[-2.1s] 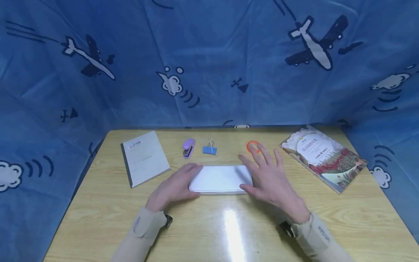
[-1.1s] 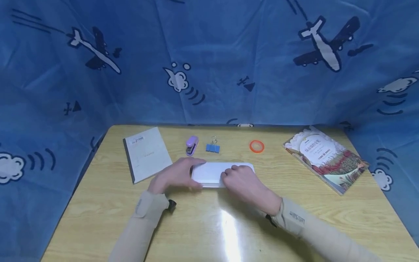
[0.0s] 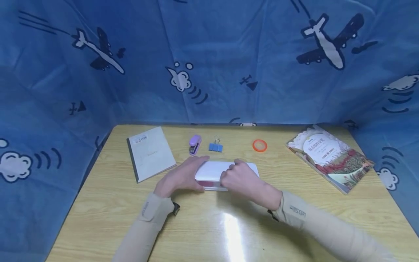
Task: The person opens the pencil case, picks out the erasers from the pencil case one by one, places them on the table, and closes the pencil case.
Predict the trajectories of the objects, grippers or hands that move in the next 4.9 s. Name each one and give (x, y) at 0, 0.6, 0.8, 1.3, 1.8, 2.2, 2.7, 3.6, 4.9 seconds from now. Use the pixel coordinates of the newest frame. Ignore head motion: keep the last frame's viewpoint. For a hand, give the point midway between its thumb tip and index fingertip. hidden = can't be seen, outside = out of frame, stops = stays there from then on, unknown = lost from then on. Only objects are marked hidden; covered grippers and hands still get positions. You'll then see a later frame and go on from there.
white plastic pencil case: (227, 175) (225, 175) (226, 172) (226, 166) stops
pink eraser: hidden (206, 172) (206, 172) (206, 172) (206, 172) (206, 172) (204, 172) (235, 162) (268, 169)
left hand: (207, 172) (201, 166) (201, 164) (204, 166) (205, 170) stops
right hand: (231, 177) (230, 163) (231, 156) (232, 145) (229, 144) (211, 168) (206, 167) (238, 161) (271, 167)

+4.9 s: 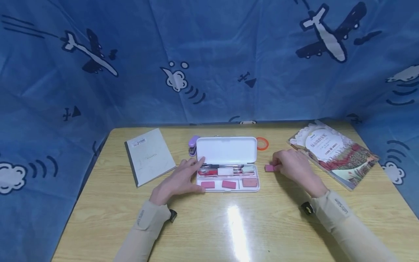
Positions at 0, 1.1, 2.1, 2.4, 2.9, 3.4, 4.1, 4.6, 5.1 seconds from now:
white eraser: (225, 171) (225, 171) (225, 171) (225, 171) (224, 173) (231, 169) (287, 163) (298, 169) (297, 167)
right hand: (273, 165) (270, 162) (229, 167) (229, 171) (227, 170) (235, 165) (287, 160) (298, 166) (294, 164)

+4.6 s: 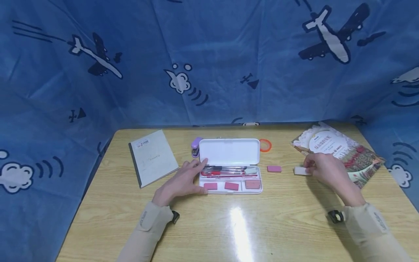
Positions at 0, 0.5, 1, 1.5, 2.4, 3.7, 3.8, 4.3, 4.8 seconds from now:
pale green eraser: (251, 171) (251, 171) (251, 171) (251, 171) (249, 172) (277, 180) stops
right hand: (302, 168) (298, 166) (298, 166) (270, 160) (249, 171) (277, 180) (276, 180) (276, 180) (272, 177)

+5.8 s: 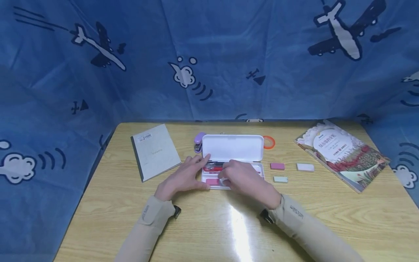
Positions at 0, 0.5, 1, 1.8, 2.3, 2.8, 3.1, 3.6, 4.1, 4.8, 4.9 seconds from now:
pink eraser: (213, 182) (212, 182) (212, 180) (247, 169) (295, 172) (308, 180) stops
right hand: (222, 179) (218, 179) (212, 180) (250, 170) (294, 172) (308, 179) (309, 181) (306, 180) (297, 171) (247, 177) (241, 179)

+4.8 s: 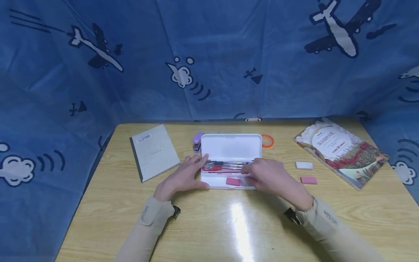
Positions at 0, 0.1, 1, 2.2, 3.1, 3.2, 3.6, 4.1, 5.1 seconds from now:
pink eraser: (233, 181) (233, 181) (230, 183) (249, 179) (282, 196) (282, 195) (282, 194) (281, 193) hidden
right hand: (246, 176) (240, 178) (233, 180) (248, 178) (277, 192) (278, 192) (279, 189) (279, 189) (250, 177)

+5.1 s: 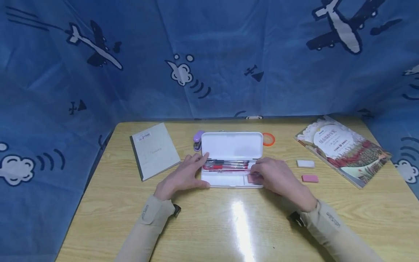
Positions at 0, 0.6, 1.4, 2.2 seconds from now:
salmon pink eraser: (254, 178) (253, 178) (307, 187) (313, 192)
right hand: (251, 175) (252, 177) (301, 183) (306, 187)

